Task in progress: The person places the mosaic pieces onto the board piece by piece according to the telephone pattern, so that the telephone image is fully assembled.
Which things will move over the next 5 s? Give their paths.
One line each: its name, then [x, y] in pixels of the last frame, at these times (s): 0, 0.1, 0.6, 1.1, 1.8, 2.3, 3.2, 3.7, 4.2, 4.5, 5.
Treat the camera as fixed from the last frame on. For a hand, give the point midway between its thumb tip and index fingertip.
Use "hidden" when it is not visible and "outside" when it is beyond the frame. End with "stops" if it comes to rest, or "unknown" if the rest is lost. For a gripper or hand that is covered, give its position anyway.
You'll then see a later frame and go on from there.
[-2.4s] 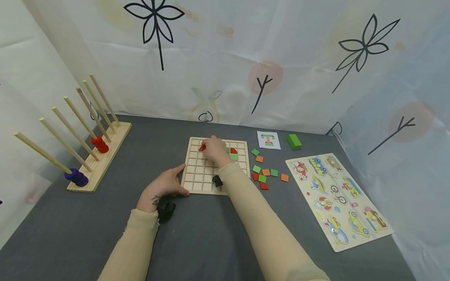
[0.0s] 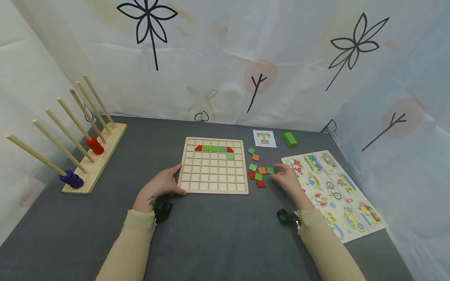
green square tile: [270, 170] [270, 170] [270, 174] [263, 159] [215, 147] [198, 149] [198, 154] stops
right hand: [272, 172] [272, 172] [270, 175] [261, 161] [213, 147] [196, 149] [195, 152] [195, 152] [204, 151] [228, 161] [271, 170]

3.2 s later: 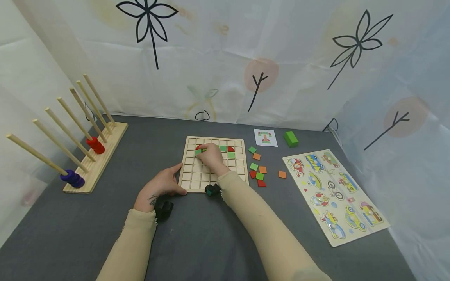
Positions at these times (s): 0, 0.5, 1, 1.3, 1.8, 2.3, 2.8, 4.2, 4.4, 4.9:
orange square tile: [283, 174] [283, 174] [283, 174] [283, 174] [282, 174] [282, 174] [282, 174] [228, 143] [221, 143] [215, 148]
right hand: [196, 151] [196, 151] [205, 150] [228, 160] [272, 170] [283, 173] [284, 175] [227, 143] [219, 143] [214, 147]

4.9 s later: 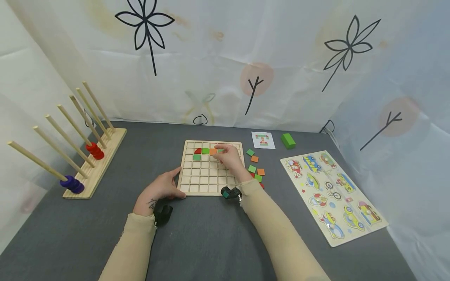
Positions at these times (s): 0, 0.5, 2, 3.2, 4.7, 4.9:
orange square tile: [261, 172] [261, 172] [261, 172] [260, 163] [214, 164] [214, 164]
right hand: [212, 151] [212, 156] [256, 161] [260, 166] [213, 164] [212, 164]

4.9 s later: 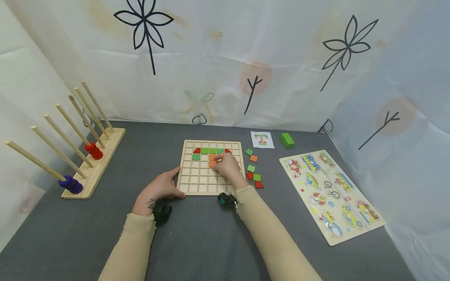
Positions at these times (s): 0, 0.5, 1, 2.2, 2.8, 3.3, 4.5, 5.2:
orange square tile: [254, 158] [254, 158] [254, 158] [253, 156] [228, 154] [214, 161] [213, 171] [213, 171]
right hand: [212, 164] [226, 146] [254, 150] [253, 157] [227, 156] [213, 163] [211, 171] [250, 171]

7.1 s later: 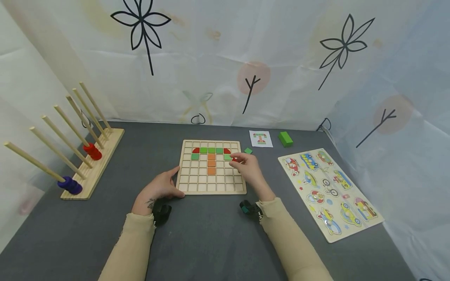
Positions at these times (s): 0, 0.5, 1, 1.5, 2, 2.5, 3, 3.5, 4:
red quarter-circle tile: [234, 159] [221, 167] [219, 170] stops
red quarter-circle tile: [249, 175] [249, 175] [249, 175] [249, 175] [249, 175] [249, 175] [248, 174] [245, 170] [215, 164]
right hand: [229, 160] [219, 168] [217, 170] [217, 170] [229, 164] [245, 173] [248, 175] [244, 173] [213, 165]

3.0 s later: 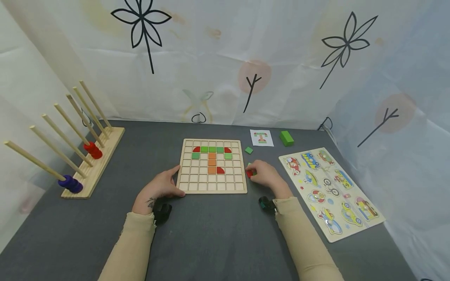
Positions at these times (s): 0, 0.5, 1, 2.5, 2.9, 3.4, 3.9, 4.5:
red quarter-circle tile: [249, 173] [246, 169] [215, 164] [204, 170] stops
right hand: [249, 175] [244, 172] [213, 164] [202, 170] [222, 155] [256, 168] [257, 176] [255, 172]

